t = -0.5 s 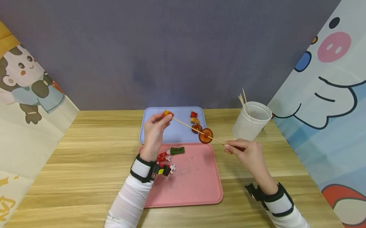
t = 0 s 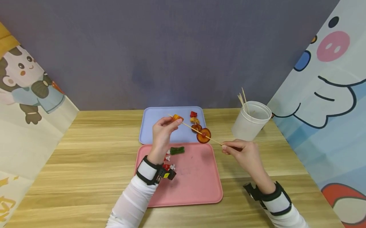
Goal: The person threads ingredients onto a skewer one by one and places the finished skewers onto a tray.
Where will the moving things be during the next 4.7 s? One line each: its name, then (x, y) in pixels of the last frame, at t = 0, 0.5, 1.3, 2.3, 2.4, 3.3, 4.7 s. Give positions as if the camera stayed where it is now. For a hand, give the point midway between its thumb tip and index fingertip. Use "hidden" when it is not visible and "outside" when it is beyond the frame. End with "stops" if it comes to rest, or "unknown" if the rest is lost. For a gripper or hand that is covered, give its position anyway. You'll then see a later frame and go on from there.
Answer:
wooden skewer with brown mushroom: (201, 134) (201, 133) (201, 134) (206, 135) (208, 135) (220, 135) (213, 133)
orange food chunk: (178, 118) (184, 122) (192, 127) (198, 129) (200, 130) (213, 130) (206, 129)
green pepper piece: (177, 150) (177, 150) (177, 150) (177, 150) (177, 150) (178, 149) (171, 122)
left hand: (178, 120) (185, 123) (194, 129) (187, 133) (184, 136) (176, 152) (171, 127)
right hand: (225, 147) (224, 148) (223, 148) (228, 148) (230, 148) (243, 148) (238, 146)

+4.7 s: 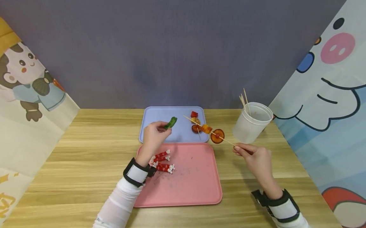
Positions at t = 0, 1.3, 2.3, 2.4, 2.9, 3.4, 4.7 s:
wooden skewer with brown mushroom: (214, 134) (206, 131) (205, 132) (205, 132) (205, 132) (205, 132) (197, 136)
orange food chunk: (206, 129) (198, 127) (198, 127) (198, 127) (197, 128) (197, 128) (192, 129)
green pepper piece: (171, 123) (167, 110) (170, 112) (171, 113) (171, 113) (172, 114) (183, 121)
left hand: (171, 127) (168, 114) (171, 116) (171, 116) (173, 117) (173, 118) (183, 124)
right hand: (238, 147) (232, 144) (232, 145) (231, 145) (231, 146) (230, 145) (215, 155)

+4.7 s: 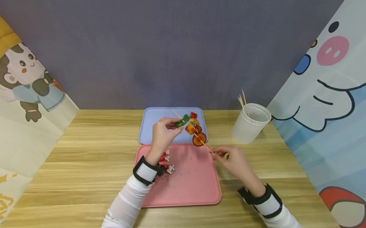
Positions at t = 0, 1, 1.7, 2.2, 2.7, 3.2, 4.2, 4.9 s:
wooden skewer with brown mushroom: (197, 136) (188, 126) (187, 129) stops
orange food chunk: (191, 129) (187, 117) (186, 121) stops
green pepper piece: (182, 121) (184, 110) (184, 114) stops
left hand: (183, 124) (154, 124) (138, 128) (138, 129) (138, 129) (140, 130) (160, 125) (168, 126)
right hand: (214, 156) (193, 143) (190, 142) (190, 144) (189, 144) (190, 141) (259, 114) (256, 113)

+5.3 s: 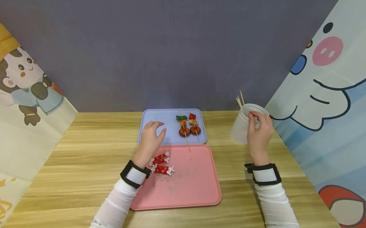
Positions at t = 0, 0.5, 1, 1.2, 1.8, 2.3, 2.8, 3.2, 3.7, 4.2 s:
wooden skewer: hidden (250, 113) (259, 113) (260, 114) (244, 120) (226, 123) (211, 130) (206, 124) (188, 120) (189, 125)
left hand: (165, 127) (168, 126) (173, 123) (175, 123) (184, 121) (197, 128) (203, 137) (201, 133) (196, 127) (194, 127)
right hand: (255, 113) (260, 109) (269, 109) (276, 111) (260, 115) (232, 119) (224, 122) (222, 121) (217, 134) (215, 142)

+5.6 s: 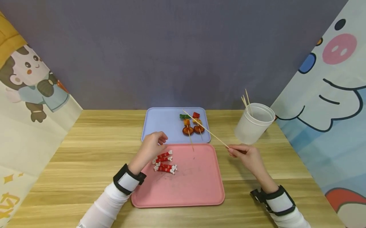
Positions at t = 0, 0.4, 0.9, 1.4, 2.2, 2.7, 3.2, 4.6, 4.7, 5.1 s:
red and white crab stick: (163, 155) (163, 155) (164, 155) (164, 155) (165, 137) (164, 121) (168, 114) (170, 113) stops
left hand: (169, 143) (162, 150) (160, 158) (158, 159) (162, 141) (161, 125) (166, 117) (168, 117) stops

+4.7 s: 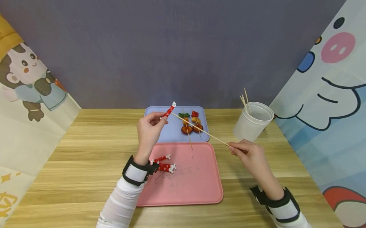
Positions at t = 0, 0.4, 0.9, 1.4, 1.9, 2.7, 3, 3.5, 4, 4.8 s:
wooden skewer: (204, 131) (204, 132) (204, 132) (204, 132) (203, 133) (193, 129) (193, 130) (193, 129) (193, 129) (213, 130)
red and white crab stick: (169, 111) (170, 112) (172, 113) (173, 114) (173, 115) (195, 131) (199, 135) (206, 142) (206, 141) (224, 142)
left hand: (166, 115) (169, 116) (170, 118) (171, 119) (171, 120) (193, 136) (196, 139) (203, 146) (203, 146) (164, 152)
right hand: (232, 148) (232, 148) (231, 147) (230, 147) (229, 148) (216, 150) (215, 150) (213, 150) (214, 150) (232, 149)

